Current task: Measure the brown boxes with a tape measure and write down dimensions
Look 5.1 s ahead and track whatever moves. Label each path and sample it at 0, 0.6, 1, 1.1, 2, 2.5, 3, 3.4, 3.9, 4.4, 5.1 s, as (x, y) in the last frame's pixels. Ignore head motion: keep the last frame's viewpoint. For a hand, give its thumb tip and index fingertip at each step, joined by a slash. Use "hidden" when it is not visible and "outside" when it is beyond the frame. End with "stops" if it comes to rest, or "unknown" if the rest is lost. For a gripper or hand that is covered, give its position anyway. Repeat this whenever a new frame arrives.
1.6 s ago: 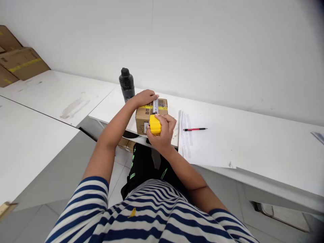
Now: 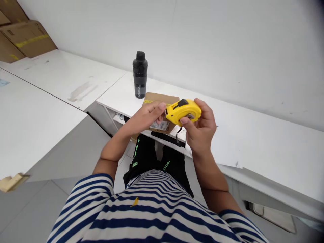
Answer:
yellow tape measure: (183, 111) (200, 102) (186, 102) (187, 101) (207, 128) (198, 135) (202, 121) stops
red and black pen: (213, 124) (213, 124) (213, 124) (213, 124) (213, 124) (213, 124) (241, 141) (223, 134) (219, 136) stops
left hand: (166, 106)/(163, 118) (140, 95)/(135, 101) (150, 99)/(144, 109) (149, 99)/(143, 110) (170, 114)/(169, 116) (203, 141)/(198, 137) (206, 124)/(196, 125) stops
right hand: (181, 119)/(194, 100) (198, 109)/(204, 91) (184, 108)/(187, 91) (186, 108)/(189, 91) (201, 136)/(221, 120) (218, 136)/(212, 123) (226, 125)/(218, 128) (204, 126)/(204, 135) stops

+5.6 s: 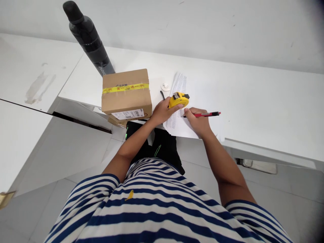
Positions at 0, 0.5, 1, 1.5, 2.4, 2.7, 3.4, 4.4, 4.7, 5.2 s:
yellow tape measure: (179, 101) (181, 110) (160, 121) (133, 138) (158, 85) (163, 92) (132, 121) (132, 121) (161, 122) (175, 106)
small brown cardboard box with yellow tape: (127, 95) (127, 95) (127, 95) (127, 95) (127, 95) (127, 95) (127, 95) (127, 95) (128, 103) (138, 108)
red and black pen: (202, 115) (198, 113) (186, 110) (172, 106) stops
left hand: (183, 104)/(173, 107) (185, 117)/(180, 105) (147, 138)/(160, 121) (126, 155)/(119, 137) (105, 91)/(99, 103) (93, 80)/(93, 90) (129, 72)/(128, 77) (130, 75)/(129, 77) (150, 122)/(149, 94) (104, 102)/(115, 103)
right hand: (184, 109)/(185, 118) (193, 106)/(193, 103) (150, 135)/(147, 116) (134, 142)/(120, 127) (154, 95)/(158, 83) (154, 105)/(161, 84) (115, 129)/(128, 106) (127, 124)/(134, 112) (142, 124)/(169, 112) (160, 110)/(174, 99)

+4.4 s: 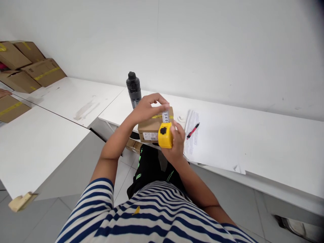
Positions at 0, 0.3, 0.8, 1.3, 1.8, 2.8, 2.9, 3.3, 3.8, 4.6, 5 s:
yellow tape measure: (165, 135) (187, 138) (197, 129) (199, 121) (187, 140) (208, 118) (226, 134) (199, 150) (185, 157) stops
small brown cardboard box with yellow tape: (154, 126) (157, 124) (162, 129) (168, 119) (170, 117) stops
red and black pen: (193, 131) (193, 131) (193, 131) (193, 131) (193, 131) (193, 131) (193, 131) (193, 131) (195, 128) (221, 135) (217, 135)
left hand: (170, 106)/(166, 107) (179, 138)/(176, 119) (143, 120)/(146, 123) (156, 125)/(149, 116) (170, 131)/(157, 135) (158, 105)/(151, 102) (169, 122)/(163, 112) (206, 159)/(192, 133) (185, 165)/(191, 144) (187, 166)/(194, 147) (187, 166)/(193, 148)
right hand: (158, 138)/(170, 127) (171, 139)/(194, 131) (185, 130)/(195, 124) (186, 127)/(202, 119) (180, 148)/(186, 131) (199, 126)/(214, 114) (207, 141)/(229, 128) (197, 161)/(210, 143) (201, 124)/(198, 120) (206, 127)/(203, 134) (199, 131)/(202, 139)

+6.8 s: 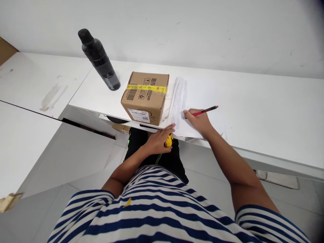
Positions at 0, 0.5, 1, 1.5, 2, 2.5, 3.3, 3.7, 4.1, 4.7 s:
yellow tape measure: (169, 140) (168, 141) (171, 148) (154, 144) (152, 145) (184, 89) (140, 132) (136, 115) (137, 119) (183, 107)
small brown cardboard box with yellow tape: (145, 97) (145, 97) (145, 97) (145, 97) (145, 97) (145, 97) (145, 97) (145, 97) (145, 97) (126, 98)
red and black pen: (201, 112) (201, 111) (190, 109) (178, 107) stops
left hand: (170, 148)/(175, 130) (170, 148)/(175, 130) (174, 160)/(175, 132) (149, 162)/(141, 115) (132, 146)/(131, 126) (131, 88)/(124, 94) (138, 52)/(132, 66) (156, 74)/(148, 82) (151, 63)/(146, 77) (99, 91)/(116, 90)

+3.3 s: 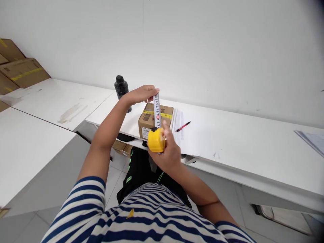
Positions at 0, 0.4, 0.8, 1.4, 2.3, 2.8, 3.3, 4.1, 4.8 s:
yellow tape measure: (156, 140) (152, 129) (154, 130) (187, 125) (184, 114) (170, 112) (174, 113) (173, 113) (172, 137)
small brown cardboard box with yellow tape: (154, 121) (154, 121) (154, 121) (142, 118) (147, 119) stops
left hand: (159, 91)/(154, 97) (166, 104)/(160, 108) (166, 97)/(161, 105) (126, 110)/(134, 111) (125, 106)/(121, 114) (137, 111)/(134, 118) (137, 112)/(135, 118) (137, 111)/(131, 117) (147, 127)/(137, 133)
right hand: (150, 143)/(159, 130) (140, 131)/(154, 118) (147, 133)/(158, 120) (178, 125)/(189, 120) (180, 120)/(185, 111) (166, 118)/(170, 108) (172, 120)/(174, 109) (170, 120)/(174, 111) (169, 143)/(174, 132)

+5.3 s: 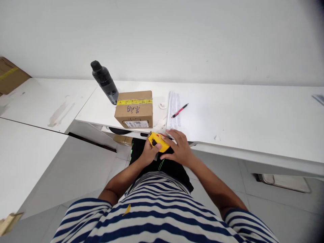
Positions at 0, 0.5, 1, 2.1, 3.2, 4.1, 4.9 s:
yellow tape measure: (158, 142) (167, 129) (169, 129) (169, 130) (169, 130) (159, 135) (173, 98)
red and black pen: (180, 111) (176, 110) (197, 121) (197, 121) (197, 120) (173, 114) (173, 114)
left hand: (160, 146)/(161, 136) (175, 137)/(170, 125) (176, 136)/(171, 126) (175, 137)/(172, 126) (176, 137)/(172, 126) (160, 144)/(153, 125) (102, 103)/(96, 105)
right hand: (162, 151)/(162, 138) (184, 106)/(181, 105) (181, 116)/(183, 125) (181, 119)/(188, 127) (183, 119)/(189, 126) (160, 146)/(159, 126) (175, 103)/(178, 97)

